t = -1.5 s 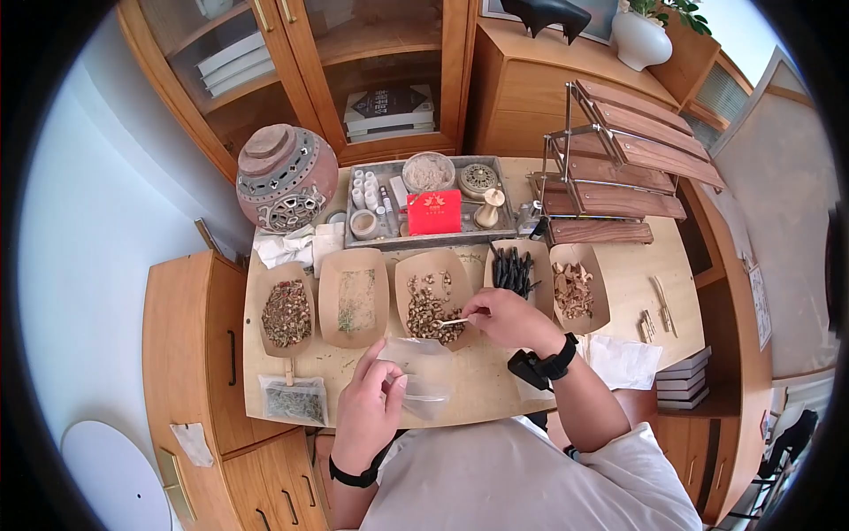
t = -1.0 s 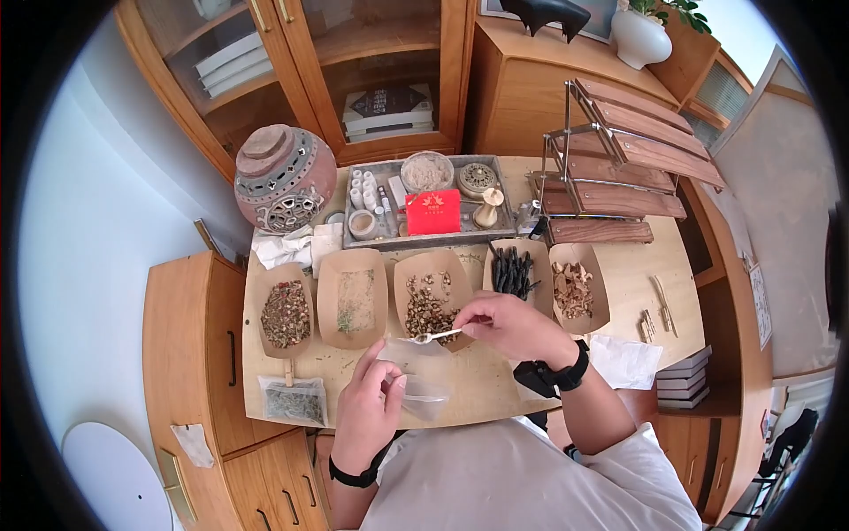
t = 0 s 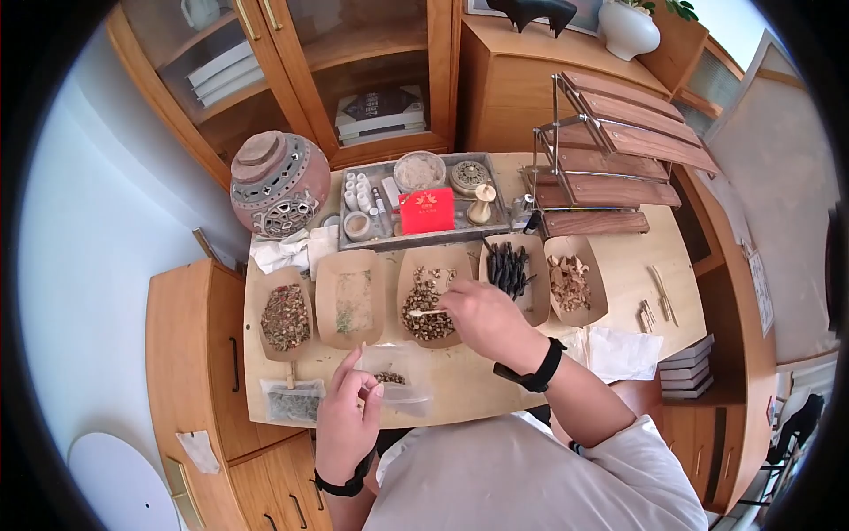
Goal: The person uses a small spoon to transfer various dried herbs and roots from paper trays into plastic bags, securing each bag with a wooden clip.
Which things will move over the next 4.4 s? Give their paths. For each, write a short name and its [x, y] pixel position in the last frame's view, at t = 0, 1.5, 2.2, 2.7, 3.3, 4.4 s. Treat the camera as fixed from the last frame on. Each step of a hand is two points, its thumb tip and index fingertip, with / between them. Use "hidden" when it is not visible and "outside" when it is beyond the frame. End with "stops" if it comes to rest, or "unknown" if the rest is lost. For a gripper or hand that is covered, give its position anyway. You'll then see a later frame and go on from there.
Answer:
small spoon: [430, 312] [447, 304] [427, 331] [471, 282] [453, 306] [458, 274]
translucent plastic bag: [397, 380] [410, 372] stops
left hand: [378, 389]/[369, 388] [391, 378]/[385, 376] [394, 372]/[388, 369] [391, 373]/[385, 370] stops
right hand: [461, 307]/[453, 305] [462, 301]/[456, 301] [452, 324]/[446, 322] [492, 286]/[487, 284] [471, 302]/[465, 302] [480, 280]/[473, 275]

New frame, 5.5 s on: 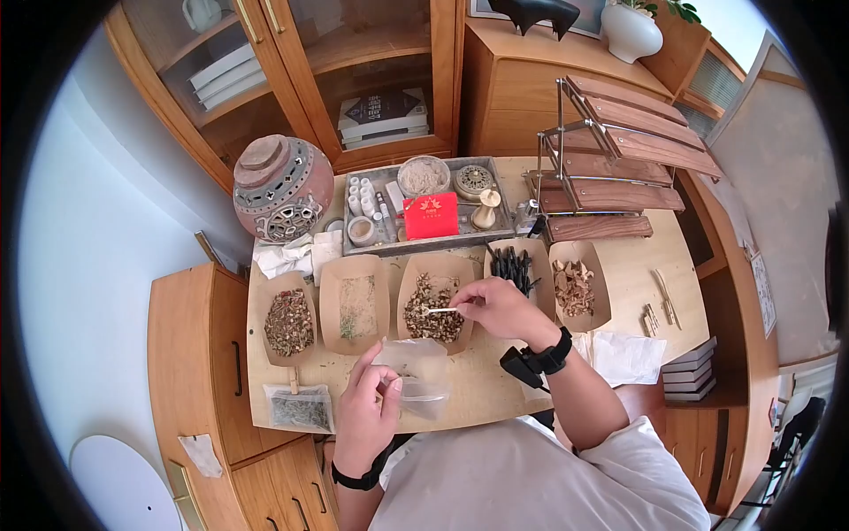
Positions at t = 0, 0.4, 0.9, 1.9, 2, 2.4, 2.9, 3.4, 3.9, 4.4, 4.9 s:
small spoon: [442, 309] [429, 337] [454, 299] [444, 317] [443, 317] [430, 356] [469, 281] [451, 315] [445, 317] [428, 350] [453, 273]
right hand: [459, 309]/[453, 309] [456, 331]/[451, 330] [475, 297]/[470, 296] [462, 314]/[455, 314] [462, 314]/[454, 313] [454, 343]/[446, 340] [492, 286]/[485, 282] [468, 311]/[462, 311] [462, 314]/[457, 312] [453, 341]/[445, 337] [477, 280]/[466, 273]

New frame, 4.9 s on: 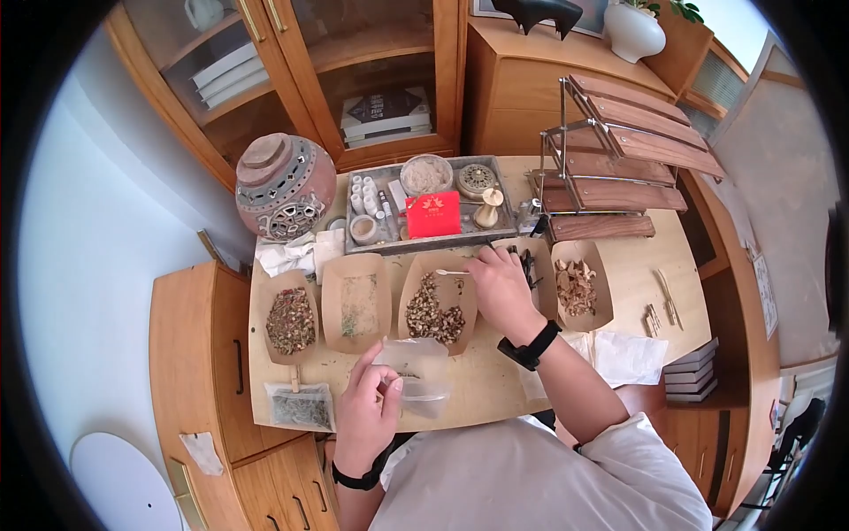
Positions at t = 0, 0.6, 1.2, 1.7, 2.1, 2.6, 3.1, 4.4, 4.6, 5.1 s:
small spoon: [455, 272] [447, 305] [445, 310] [428, 335] [449, 271] [439, 307] [439, 311] [447, 303] [444, 302] [441, 319]
right hand: [479, 279]/[469, 272] [464, 301]/[455, 303] [465, 308]/[457, 308] [464, 333]/[450, 331] [476, 273]/[466, 267] [458, 297]/[451, 300] [459, 305]/[451, 307] [472, 299]/[462, 298] [469, 301]/[459, 299] [459, 310]/[450, 313]

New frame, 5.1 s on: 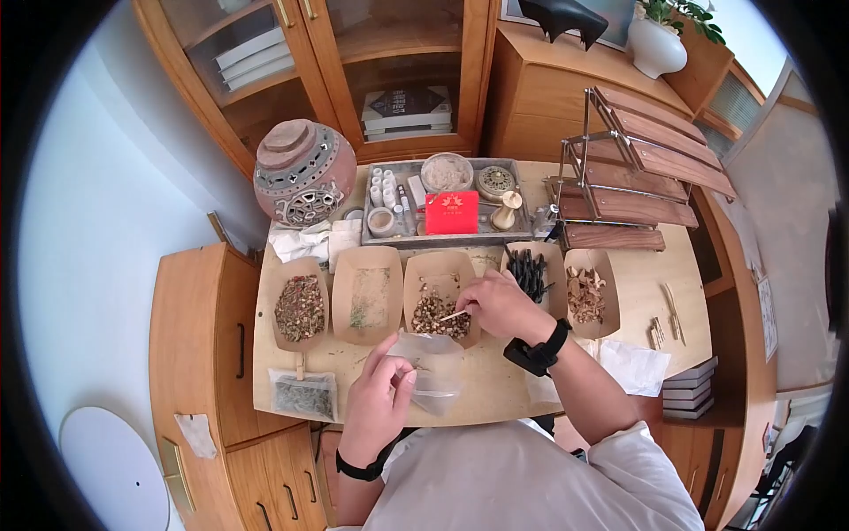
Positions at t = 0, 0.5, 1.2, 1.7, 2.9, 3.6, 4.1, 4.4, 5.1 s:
small spoon: [452, 316] [454, 316] [479, 290] [466, 315] [444, 355] [455, 309] [457, 309] [470, 333] [472, 343]
translucent plastic bag: [428, 372] [430, 372] [431, 371] [430, 373] [431, 372] [436, 373] [439, 374] [447, 374] [437, 378]
right hand: [471, 309]/[462, 311] [475, 312]/[466, 309] [504, 292]/[498, 288] [483, 312]/[480, 311] [472, 341]/[468, 340] [471, 303]/[465, 303] [475, 308]/[467, 306] [492, 327]/[485, 325] [500, 339]/[496, 335]

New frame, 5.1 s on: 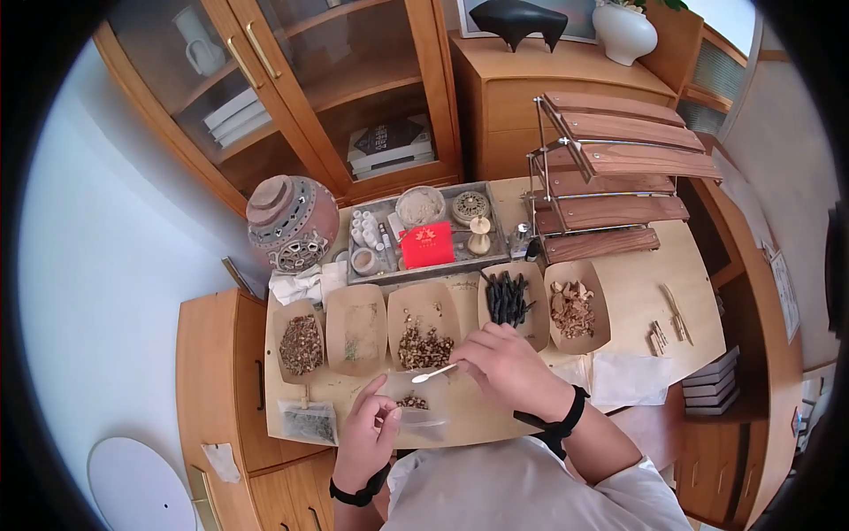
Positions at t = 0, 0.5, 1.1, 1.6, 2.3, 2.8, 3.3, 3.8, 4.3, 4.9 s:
small spoon: [436, 372] [430, 298] [427, 336] [420, 339] [441, 330] [438, 346] [428, 341] [454, 317] [442, 346] [436, 342]
translucent plastic bag: [415, 404] [387, 406] [392, 397] [395, 395] stops
left hand: [395, 412]/[391, 410] [371, 417]/[368, 415] [376, 408]/[372, 407] [379, 405]/[375, 404] [380, 407]/[376, 406] [381, 407]/[378, 406] [381, 408]/[378, 407] [377, 413]/[373, 413] [383, 408]/[377, 404] [383, 408]/[377, 404]
right hand: [465, 367]/[459, 363] [446, 293]/[448, 289] [437, 327]/[436, 327] [434, 334]/[434, 332] [457, 321]/[456, 321] [450, 338]/[449, 337] [444, 338]/[443, 335] [479, 314]/[470, 311] [452, 339]/[452, 338] [451, 334]/[450, 334]

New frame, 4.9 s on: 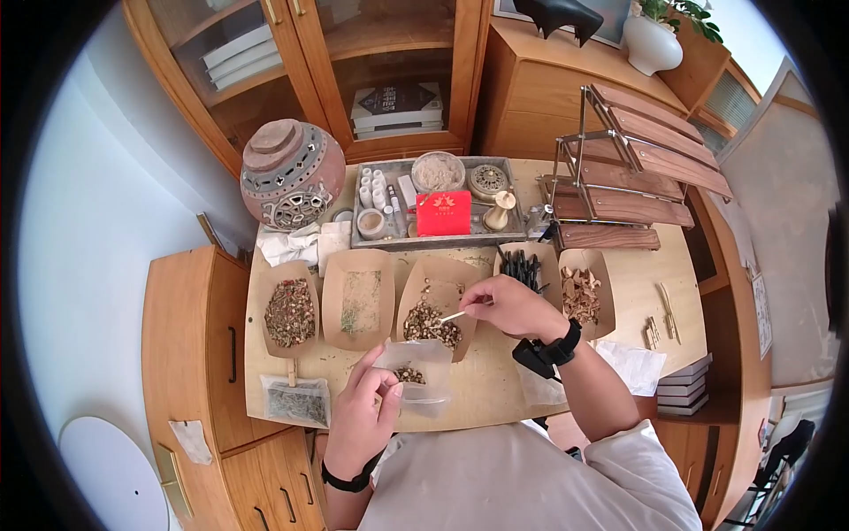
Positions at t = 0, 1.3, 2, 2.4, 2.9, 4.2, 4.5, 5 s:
small spoon: [451, 317] [436, 319] [433, 347] [464, 287] [446, 322] [471, 334] [467, 299] [479, 257]
left hand: [398, 389]/[390, 385] [401, 387]/[392, 385] [403, 386]/[394, 384] [399, 389]/[392, 388] [401, 389]/[393, 387] [388, 400]/[380, 399] stops
right hand: [469, 310]/[466, 310] [449, 312]/[446, 313] [458, 329]/[452, 330] [480, 283]/[478, 281] [461, 317]/[456, 318] [495, 321]/[488, 323] [493, 296]/[487, 294] [496, 256]/[496, 253]

